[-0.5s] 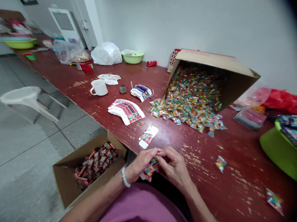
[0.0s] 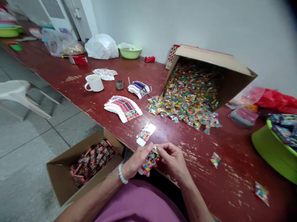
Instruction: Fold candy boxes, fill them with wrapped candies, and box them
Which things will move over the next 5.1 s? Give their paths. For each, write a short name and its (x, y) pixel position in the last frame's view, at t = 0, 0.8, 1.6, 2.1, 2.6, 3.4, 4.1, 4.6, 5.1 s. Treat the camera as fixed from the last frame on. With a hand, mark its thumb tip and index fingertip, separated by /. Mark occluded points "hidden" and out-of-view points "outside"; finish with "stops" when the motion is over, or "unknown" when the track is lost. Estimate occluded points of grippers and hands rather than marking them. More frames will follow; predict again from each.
red patterned candy box: (149, 162) (147, 153) (147, 151) (153, 164) (150, 164) (146, 163) (145, 163) (142, 164) (133, 163)
clear packet of colorful candies: hidden hidden (163, 151) (162, 156) (155, 153) hidden hidden hidden hidden
left hand: (154, 144)/(162, 154) (152, 148)/(152, 142) (150, 140)/(147, 135) (157, 168)/(154, 155) (158, 160)/(158, 154) (150, 148)/(153, 148) (149, 146)/(151, 139) (149, 148)/(156, 147) (136, 144)/(143, 144)
right hand: (158, 148)/(157, 152) (170, 120)/(172, 114) (167, 151)/(166, 145) (163, 154)/(165, 148) (166, 152)/(161, 150) (153, 156)/(152, 157) (152, 154)/(151, 157) (148, 162)/(146, 157) (130, 174)/(135, 147)

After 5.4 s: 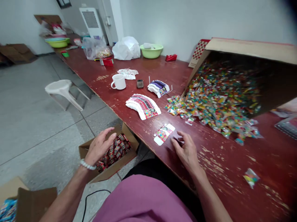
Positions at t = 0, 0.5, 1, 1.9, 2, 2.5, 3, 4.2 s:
red patterned candy box: (164, 134) (163, 134) (164, 142) (170, 148) (168, 148) (167, 153) (165, 151) (170, 159)
left hand: (118, 133)/(117, 129) (166, 143)/(161, 130) (168, 145)/(168, 141) (177, 168)/(176, 158) (177, 166)/(177, 157) (177, 172)/(175, 164) (179, 161)/(174, 160) (175, 156)/(169, 147)
right hand: (173, 139)/(176, 131) (166, 133)/(169, 130) (167, 137)/(169, 136) (172, 151)/(173, 150) (173, 149)/(173, 147) (173, 162)/(173, 159) (174, 150)/(176, 139) (178, 146)/(175, 148)

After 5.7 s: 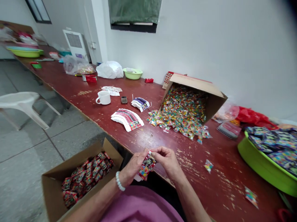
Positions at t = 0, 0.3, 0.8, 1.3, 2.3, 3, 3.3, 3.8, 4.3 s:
red patterned candy box: (146, 165) (142, 168) (144, 167) (134, 155) (146, 162) (146, 157) stops
clear packet of colorful candies: hidden hidden (166, 129) (166, 134) (151, 150) (150, 148) hidden hidden hidden
left hand: (149, 149)/(157, 153) (146, 148)/(154, 149) (145, 161)/(144, 156) (132, 150)/(129, 150) (147, 168)/(152, 155) (149, 147)/(152, 148) (145, 144)/(152, 153) (147, 145)/(151, 145) (144, 143)/(151, 145)
right hand: (151, 153)/(150, 153) (149, 161)/(146, 160) (163, 130)/(164, 126) (168, 130)/(167, 131) (154, 146)/(154, 148) (157, 148)/(154, 144) (154, 153)/(150, 153) (153, 153)/(150, 153) (151, 153)/(150, 153)

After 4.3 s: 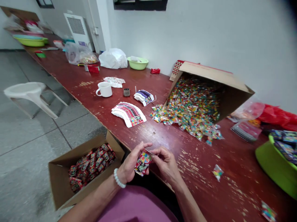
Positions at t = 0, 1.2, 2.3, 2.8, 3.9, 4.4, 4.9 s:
red patterned candy box: (143, 162) (136, 162) hidden hidden hidden hidden hidden
red patterned candy box: hidden (137, 121) (137, 121) (136, 120) (145, 156) (146, 156) (151, 150)
left hand: (144, 143)/(152, 145) (137, 145)/(142, 150) (135, 123)/(132, 118) (135, 123)/(131, 119) (145, 152)/(155, 158) (151, 161)/(154, 162) (157, 155)/(155, 147)
right hand: (151, 155)/(149, 156) (135, 168)/(136, 149) (147, 151)/(144, 149) (147, 150)/(145, 150) unknown

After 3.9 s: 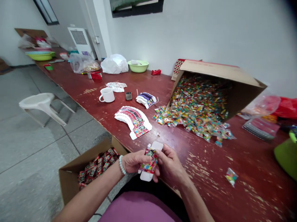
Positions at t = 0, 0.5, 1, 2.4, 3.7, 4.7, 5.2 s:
red patterned candy box: (150, 162) (151, 162) (156, 155) (154, 168) (152, 165) (137, 174) (155, 164)
clear packet of colorful candies: hidden hidden hidden hidden hidden (170, 133) (161, 155)
left hand: (149, 159)/(160, 164) (156, 169)/(160, 169) (163, 161)/(160, 152) (156, 150)/(165, 155) (154, 146)/(161, 148) (139, 177)/(144, 173) (159, 169)/(163, 162)

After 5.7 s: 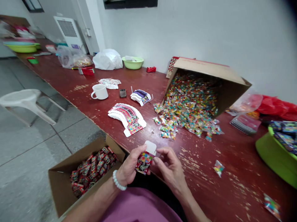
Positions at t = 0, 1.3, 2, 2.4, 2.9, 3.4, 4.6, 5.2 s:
red patterned candy box: (144, 161) (142, 164) (134, 163) hidden hidden hidden hidden hidden
red patterned candy box: (135, 128) (135, 128) (135, 128) (135, 128) (136, 129) (136, 127) (136, 131) (146, 163)
left hand: (146, 146)/(152, 153) (142, 144)/(155, 149) (134, 146)/(141, 154) (80, 160)/(82, 162) (133, 130)/(130, 122) (138, 131)/(132, 124) (136, 130)/(132, 129) (148, 170)/(156, 170)
right hand: (157, 157)/(157, 151) (147, 152)/(148, 156) (132, 174)/(132, 150) (143, 161)/(146, 146) (146, 159)/(145, 150) (147, 157)/(145, 150) (147, 152)/(149, 145) (154, 149)/(151, 145)

